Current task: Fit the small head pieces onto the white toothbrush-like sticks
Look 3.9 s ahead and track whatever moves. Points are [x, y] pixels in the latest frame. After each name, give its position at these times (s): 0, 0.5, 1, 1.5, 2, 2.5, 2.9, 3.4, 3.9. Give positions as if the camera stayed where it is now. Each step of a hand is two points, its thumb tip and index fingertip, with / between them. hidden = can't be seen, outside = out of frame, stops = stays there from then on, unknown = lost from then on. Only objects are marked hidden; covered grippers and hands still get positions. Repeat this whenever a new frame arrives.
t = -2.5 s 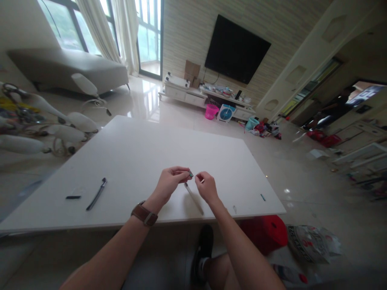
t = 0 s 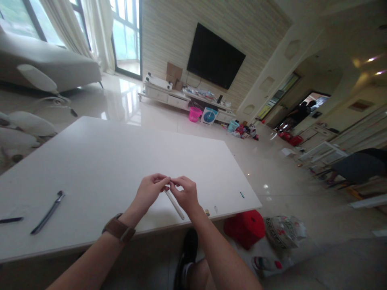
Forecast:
small green and black razor head: [170, 180] [175, 183] [219, 182] [239, 201] [240, 196] stops
dark razor handle: [48, 213] [48, 213] [48, 213] [48, 213] [48, 213] [48, 213] [48, 213] [48, 213] [54, 205]
left hand: [173, 177]/[170, 181] [171, 180]/[171, 184] [169, 184]/[168, 185] [170, 183]/[169, 184] [171, 184]/[170, 185] [171, 185]/[174, 186] [159, 186]/[161, 188] [136, 180]/[142, 180] [134, 181]/[140, 182]
right hand: [171, 183]/[168, 182] [179, 185]/[175, 185] [221, 183]/[219, 183] [240, 203]/[239, 206] [242, 198]/[240, 200] [226, 188]/[225, 189] unknown

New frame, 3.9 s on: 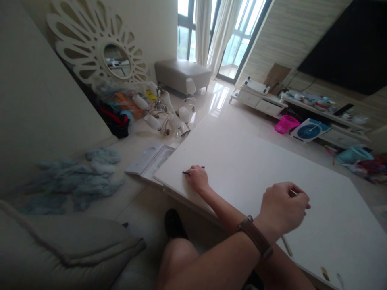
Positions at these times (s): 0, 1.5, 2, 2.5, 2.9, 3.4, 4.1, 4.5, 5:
dark razor handle: [198, 172] hidden [272, 200] [281, 201] [289, 204] [290, 205] [300, 200] stops
black razor head: [186, 173] hidden [279, 193] [295, 197] [316, 199] [316, 193] [314, 196] stops
left hand: [305, 199]/[309, 202] [287, 185]/[290, 185] [278, 188]/[281, 193] [291, 195]/[293, 196] [308, 198]/[306, 201] [306, 192]/[307, 204] [324, 204]/[315, 209] [327, 208]/[319, 212] [325, 207]/[317, 212]

